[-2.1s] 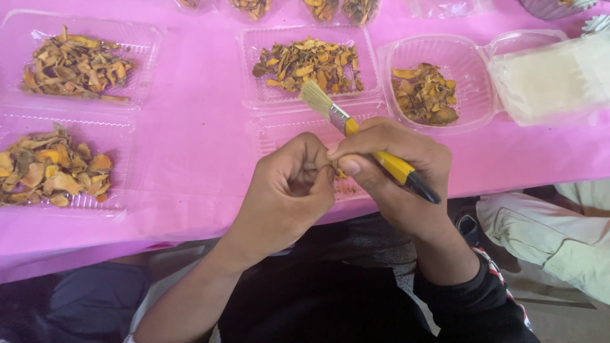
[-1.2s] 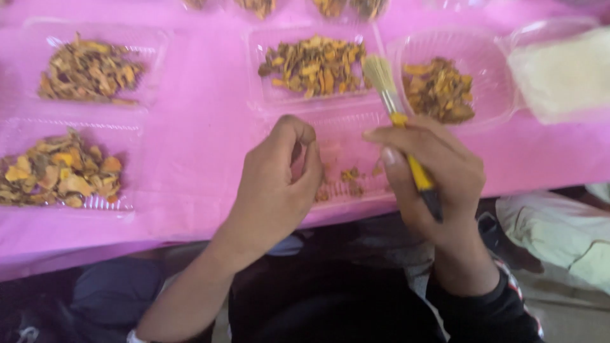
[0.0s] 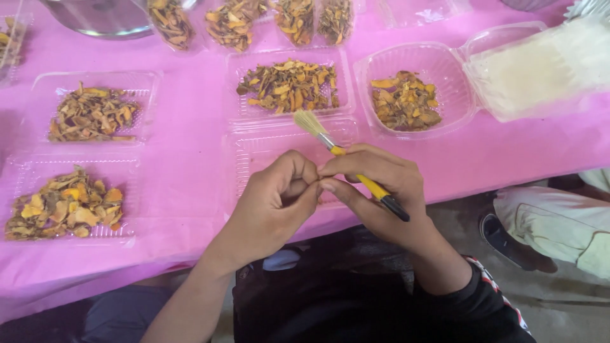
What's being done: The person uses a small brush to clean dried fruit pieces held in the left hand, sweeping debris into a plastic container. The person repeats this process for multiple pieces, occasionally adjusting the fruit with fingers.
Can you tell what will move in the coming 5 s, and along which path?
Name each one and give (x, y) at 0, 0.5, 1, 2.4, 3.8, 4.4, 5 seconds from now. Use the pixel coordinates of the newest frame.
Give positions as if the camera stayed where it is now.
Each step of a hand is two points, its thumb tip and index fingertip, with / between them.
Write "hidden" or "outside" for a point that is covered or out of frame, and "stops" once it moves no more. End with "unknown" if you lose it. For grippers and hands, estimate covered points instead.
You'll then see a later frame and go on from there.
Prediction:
small paintbrush with yellow and black handle: (352, 165) (345, 160) (413, 195) (361, 214) (347, 189) (392, 233) (386, 238)
small dried fruit piece: (319, 176) (315, 179) (302, 168) hidden (315, 195) (305, 185) (300, 183)
left hand: (324, 188)/(313, 196) (310, 187)/(322, 191) (299, 175)/(294, 190) (292, 168)/(293, 181) (311, 188)/(316, 200) (302, 178)/(299, 193) (295, 177)/(296, 192)
right hand: (323, 185)/(323, 175) (316, 179)/(315, 175) (437, 206)/(408, 170) (386, 225)/(366, 200) (322, 203)/(324, 195) (410, 238)/(373, 209) (391, 230)/(360, 219)

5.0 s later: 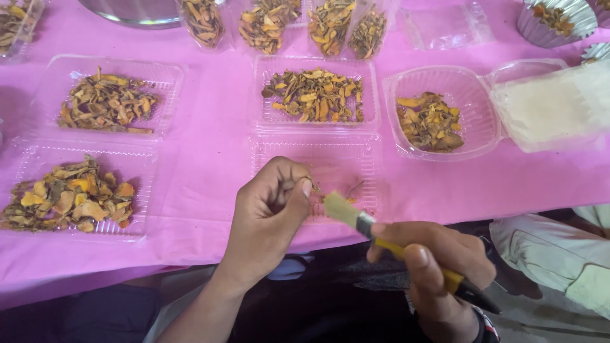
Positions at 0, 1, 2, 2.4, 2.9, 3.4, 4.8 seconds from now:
small paintbrush with yellow and black handle: (402, 251) (495, 115) (372, 171) (386, 167) (382, 159) (398, 170) (409, 225)
clear rectangular clamshell container with dried fruit: (315, 133) (316, 130) (302, 141) (300, 143) (303, 138) (303, 135) (316, 137)
left hand: (311, 182)/(311, 197) (262, 173)/(272, 155) (254, 197)/(265, 184) (249, 196)/(260, 188) (250, 192)/(261, 180) (253, 183)/(260, 179) (261, 191)/(271, 185)
right hand: (410, 243)/(375, 229) (475, 113)/(459, 112) (359, 204)/(337, 202) (352, 193)/(353, 189) (351, 183)/(352, 183) (362, 192)/(360, 189) (395, 222)/(402, 230)

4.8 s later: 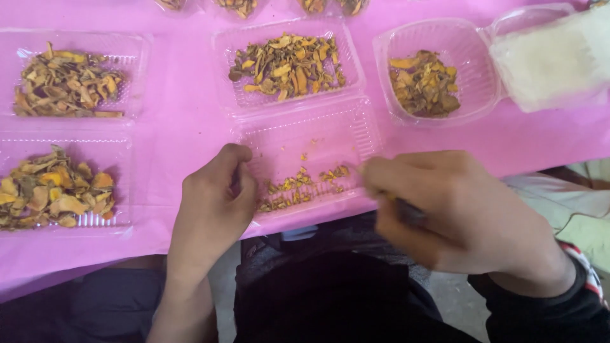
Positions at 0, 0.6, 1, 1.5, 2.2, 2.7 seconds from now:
small paintbrush with yellow and black handle: (398, 204) (335, 182) (229, 217) (272, 200) (283, 148) (337, 161)
left hand: (242, 172)/(252, 164) (242, 169)/(253, 164) (248, 186)/(235, 183) (237, 171)/(247, 165) (228, 178)/(241, 169) (227, 170)/(239, 162)
right hand: (383, 201)/(390, 210) (304, 185)/(335, 188) (214, 225)/(228, 231) (261, 208)/(281, 206) (244, 159)/(278, 180) (299, 175)/(312, 187)

